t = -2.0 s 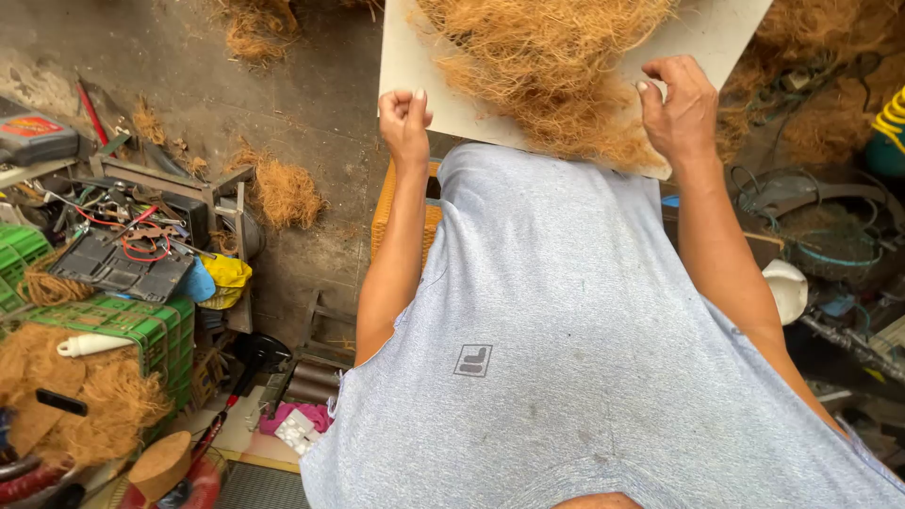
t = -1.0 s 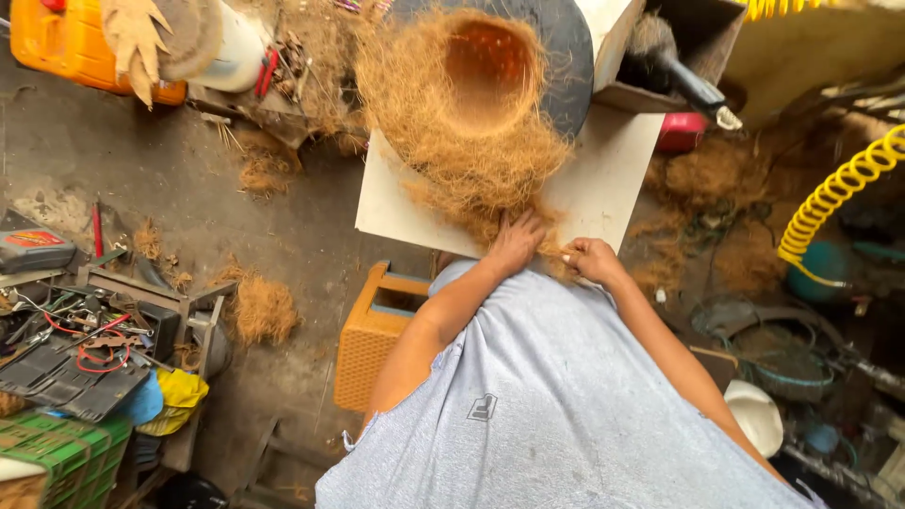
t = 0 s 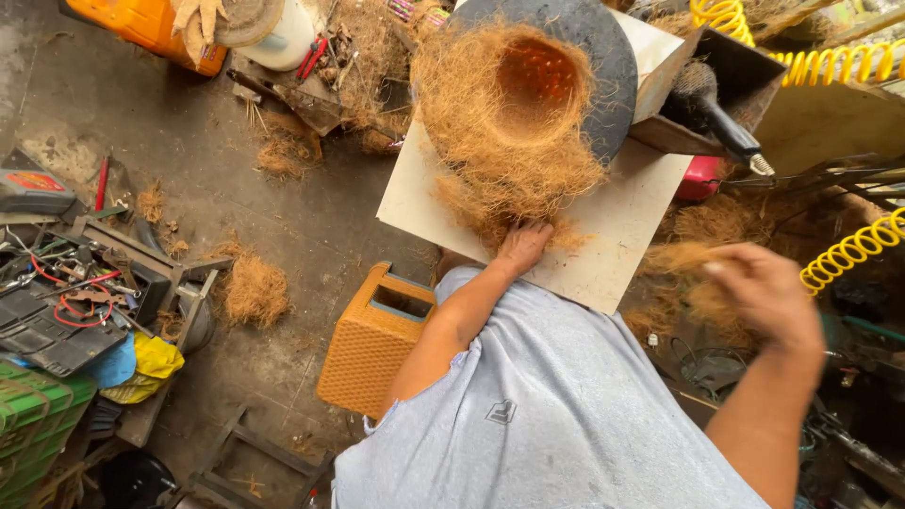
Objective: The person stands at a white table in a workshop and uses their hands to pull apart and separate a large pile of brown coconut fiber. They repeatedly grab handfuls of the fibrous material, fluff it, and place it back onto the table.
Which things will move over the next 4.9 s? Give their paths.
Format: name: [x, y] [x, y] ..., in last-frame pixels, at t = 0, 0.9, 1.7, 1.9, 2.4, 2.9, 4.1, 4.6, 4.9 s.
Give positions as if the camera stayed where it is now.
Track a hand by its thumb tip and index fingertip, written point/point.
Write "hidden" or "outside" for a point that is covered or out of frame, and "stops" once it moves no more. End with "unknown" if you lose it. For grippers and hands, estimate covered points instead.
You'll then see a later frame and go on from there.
tuft of brown coconut fiber: [686, 263] [453, 166] [421, 149] [427, 131] [436, 97] [441, 104] [450, 172] stops
left hand: [534, 244]/[548, 234] [459, 189]/[464, 158] [424, 176]/[427, 144] [423, 140]/[419, 108] [429, 112]/[424, 85] [418, 105]/[416, 89] [431, 169]/[426, 168] [428, 170]/[422, 175] [436, 164]/[423, 154]
right hand: [709, 269]/[708, 259] [467, 168]/[472, 160] [422, 168]/[424, 166] [437, 141]/[434, 141] [445, 104]/[445, 104] [473, 106]/[470, 108] [462, 183]/[468, 183] [468, 181]/[470, 180] [471, 179]/[473, 178]

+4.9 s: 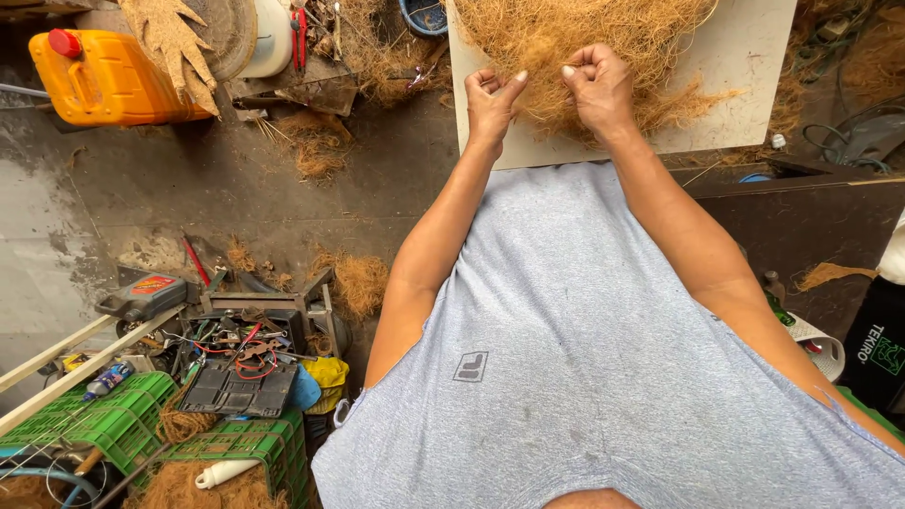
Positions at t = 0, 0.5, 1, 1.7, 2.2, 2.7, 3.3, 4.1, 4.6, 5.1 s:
tuft of brown coconut fiber: [543, 73] [543, 81] [540, 83] [544, 76] [545, 75] [523, 77] [559, 97] [549, 106] [558, 106] hidden
left hand: [522, 74]/[493, 72] [531, 78]/[505, 69] [525, 62]/[492, 72] [530, 64]/[499, 66] [525, 66]/[499, 68] [507, 74]/[488, 64] [529, 93]/[512, 103] [539, 82]/[490, 90] [524, 85]/[491, 80] [507, 151]/[492, 142]
right hand: [567, 69]/[572, 66] [560, 74]/[565, 76] [560, 78]/[564, 78] [559, 63]/[564, 69] [575, 60]/[578, 62] [531, 102]/[528, 61] [615, 103]/[620, 117] [558, 116]/[566, 116] [601, 100]/[596, 108] [635, 141]/[673, 84]

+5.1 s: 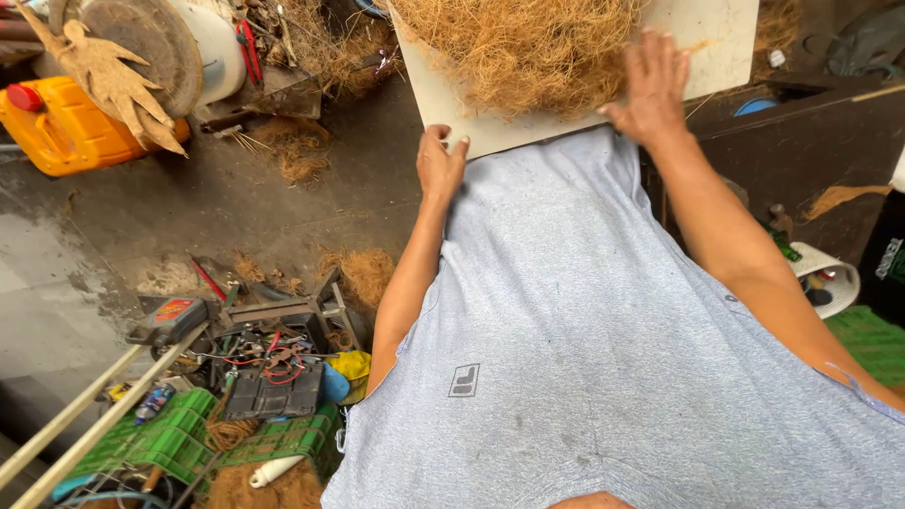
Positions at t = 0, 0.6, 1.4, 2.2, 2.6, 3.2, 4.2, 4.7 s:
small clump of brown coconut fiber: hidden [644, 55] [663, 56] [680, 52] [666, 53] [679, 54] stops
tuft of brown coconut fiber: hidden hidden hidden hidden [743, 34] outside [643, 35] [589, 46]
left hand: [465, 139]/[448, 131] [510, 103]/[503, 99] [568, 127]/[557, 139] [630, 95]/[651, 60] [623, 90]/[641, 62] [771, 37]/[715, 3] [626, 56]/[577, 44] [556, 79]/[518, 77]
right hand: [597, 106]/[629, 36] [717, 44]/[683, 19] [681, 60]/[692, 53] [717, 47]/[723, 46] [798, 5]/[814, 1] outside [660, 9]/[670, 7] [616, 17]/[619, 1]

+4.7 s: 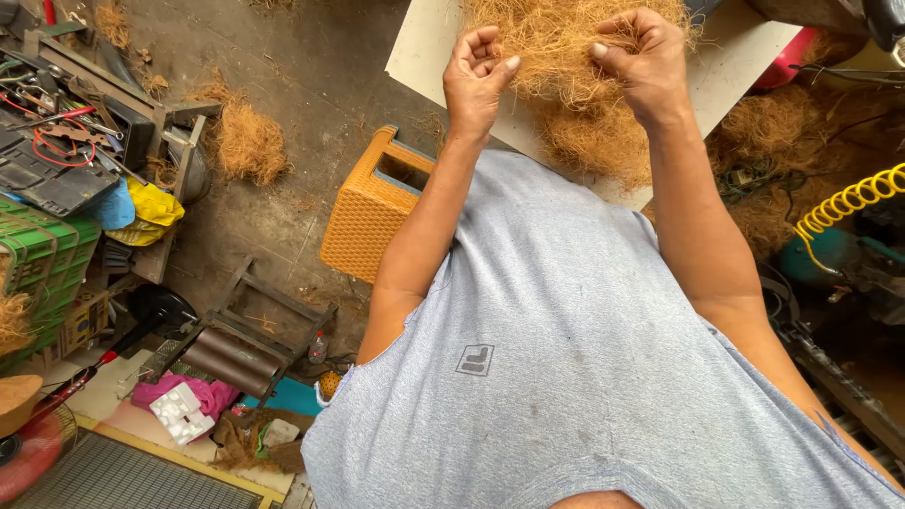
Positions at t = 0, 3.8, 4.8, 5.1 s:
tuft of brown coconut fiber: [559, 54] [541, 24] [510, 59] [502, 44]
left hand: [519, 60]/[495, 29] [482, 11]/outside [493, 54]/[483, 40] [477, 32]/[456, 18]
right hand: [590, 48]/[601, 33] [579, 0]/outside [528, 64]/[531, 61] [526, 16]/[540, 21]

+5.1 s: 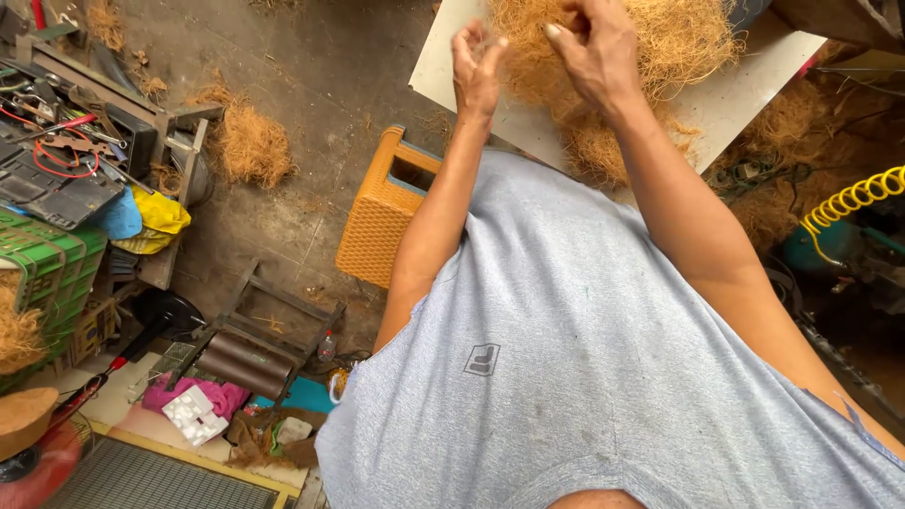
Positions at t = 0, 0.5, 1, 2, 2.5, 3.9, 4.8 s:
small clump of brown coconut fiber: [608, 146] [608, 146] [608, 146] [608, 146] [608, 146] [608, 146] [637, 152]
tuft of brown coconut fiber: [529, 49] [535, 34] [531, 37] [543, 40] [564, 69] [555, 63] hidden
left hand: [503, 38]/[478, 22] [505, 5]/[504, 16] [486, 4]/[489, 19] [545, 54]/[504, 26] [531, 64]/[494, 31] [531, 64]/[484, 41] [596, 196]/[606, 145]
right hand: [557, 23]/[570, 28] outside [541, 13]/[551, 4] [560, 33]/[573, 19] [611, 59]/[616, 70] [566, 78]/[592, 29] [665, 164]/[657, 137]

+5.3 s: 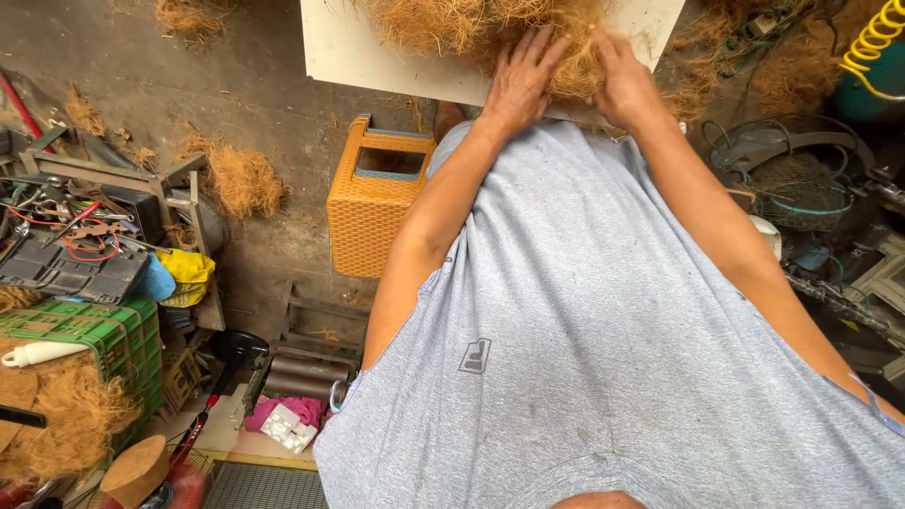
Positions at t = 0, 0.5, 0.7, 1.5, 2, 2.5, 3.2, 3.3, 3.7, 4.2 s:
small clump of brown coconut fiber: [573, 59] [565, 52] [553, 50] [534, 73] stops
tuft of brown coconut fiber: hidden hidden hidden [608, 48] [482, 16] [467, 5] outside outside outside outside
left hand: [534, 93]/[564, 37] [545, 81]/[573, 36] [548, 72]/[569, 42] [587, 106]/[568, 28] [459, 36]/[452, 29] [465, 33]/[462, 17] [457, 32]/[458, 5] [466, 30]/outside [456, 30]/outside [429, 7]/outside
right hand: [602, 103]/[589, 37] [616, 72]/[596, 59] [619, 80]/[610, 64] [618, 14]/outside outside [485, 3]/outside [500, 4]/outside [473, 20]/outside outside outside

